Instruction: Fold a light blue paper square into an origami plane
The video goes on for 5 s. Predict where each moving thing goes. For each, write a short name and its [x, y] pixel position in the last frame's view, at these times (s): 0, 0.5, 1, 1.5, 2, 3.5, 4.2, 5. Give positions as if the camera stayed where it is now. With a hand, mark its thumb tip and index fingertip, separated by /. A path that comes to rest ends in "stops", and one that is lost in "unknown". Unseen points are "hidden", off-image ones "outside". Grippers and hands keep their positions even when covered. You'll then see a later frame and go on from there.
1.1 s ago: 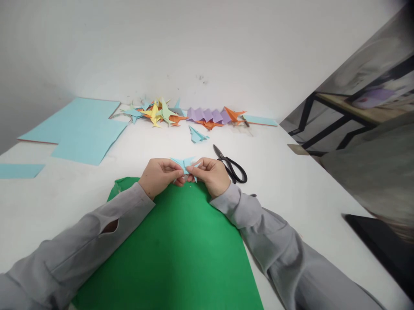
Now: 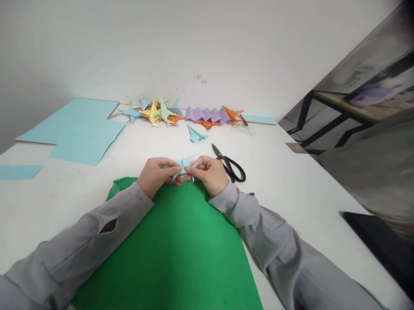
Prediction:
left hand: [186, 169]/[181, 170] [186, 172]/[179, 169] [186, 171]/[179, 169] [188, 172]/[177, 170] [186, 171]/[176, 169] stops
right hand: [183, 168]/[192, 169] [185, 167]/[192, 169] [184, 168]/[193, 169] [182, 169]/[191, 169] [181, 167]/[185, 175] [182, 170]/[187, 177] [182, 175]/[188, 175] [183, 174]/[187, 173]

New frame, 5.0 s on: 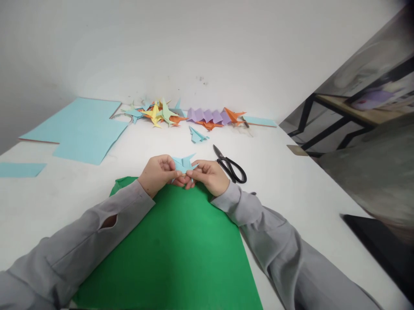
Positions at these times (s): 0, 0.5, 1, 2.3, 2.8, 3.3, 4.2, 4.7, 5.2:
left hand: [190, 174]/[175, 169] [187, 173]/[177, 169] [184, 171]/[180, 166] [183, 164]/[179, 164] [183, 163]/[175, 162] [185, 167]/[181, 165] stops

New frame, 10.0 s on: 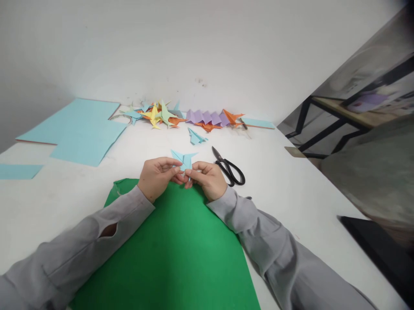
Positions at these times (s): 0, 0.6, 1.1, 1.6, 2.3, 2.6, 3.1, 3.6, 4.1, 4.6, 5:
left hand: [184, 168]/[183, 165] [187, 171]/[182, 163] [185, 170]/[181, 161] [186, 173]/[180, 164] [184, 170]/[182, 164] [185, 171]/[181, 164] [184, 171]/[180, 164] [184, 171]/[180, 164] [181, 168]/[177, 161] [180, 163]/[181, 156] [185, 169]/[176, 155]

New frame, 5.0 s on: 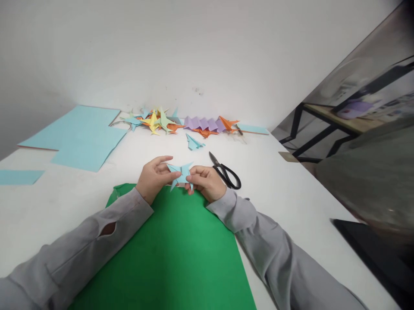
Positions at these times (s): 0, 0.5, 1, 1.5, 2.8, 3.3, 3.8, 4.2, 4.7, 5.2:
left hand: [182, 173]/[174, 160] [185, 187]/[186, 170] [186, 183]/[185, 174] [185, 177]/[180, 170] [178, 174]/[179, 170] [179, 177]/[182, 174] [178, 180]/[182, 179] [176, 181]/[187, 176] [178, 181]/[189, 180] [179, 178]/[187, 176]
right hand: [185, 177]/[188, 179] [187, 175]/[190, 170] [184, 176]/[185, 176] [188, 176]/[185, 175] [188, 167]/[190, 167] [188, 167]/[191, 170] [189, 168]/[193, 170] [184, 172]/[190, 172] [186, 170]/[191, 167] [193, 165]/[195, 162]

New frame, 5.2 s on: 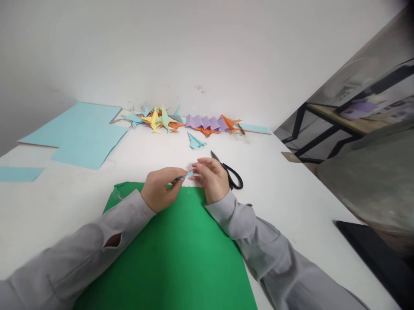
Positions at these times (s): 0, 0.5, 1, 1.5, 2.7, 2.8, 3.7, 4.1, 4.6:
light blue folded origami paper: [184, 177] [177, 170] [178, 172] [178, 178] [182, 174] [183, 174] [183, 174] [184, 174] [187, 174]
left hand: [181, 179]/[189, 176] [185, 172]/[182, 166] [185, 173]/[177, 170] [185, 172]/[184, 175] [188, 176]/[185, 178] [188, 177]/[185, 178] [191, 179]/[186, 175] [189, 179]/[185, 174] [186, 171]/[186, 174]
right hand: [195, 165]/[198, 162] [186, 173]/[187, 174] [183, 178]/[185, 178] [181, 181]/[182, 181] [184, 176]/[185, 179] [185, 175]/[185, 178] [186, 176]/[185, 177] [185, 178]/[188, 178] [187, 174]/[189, 176]

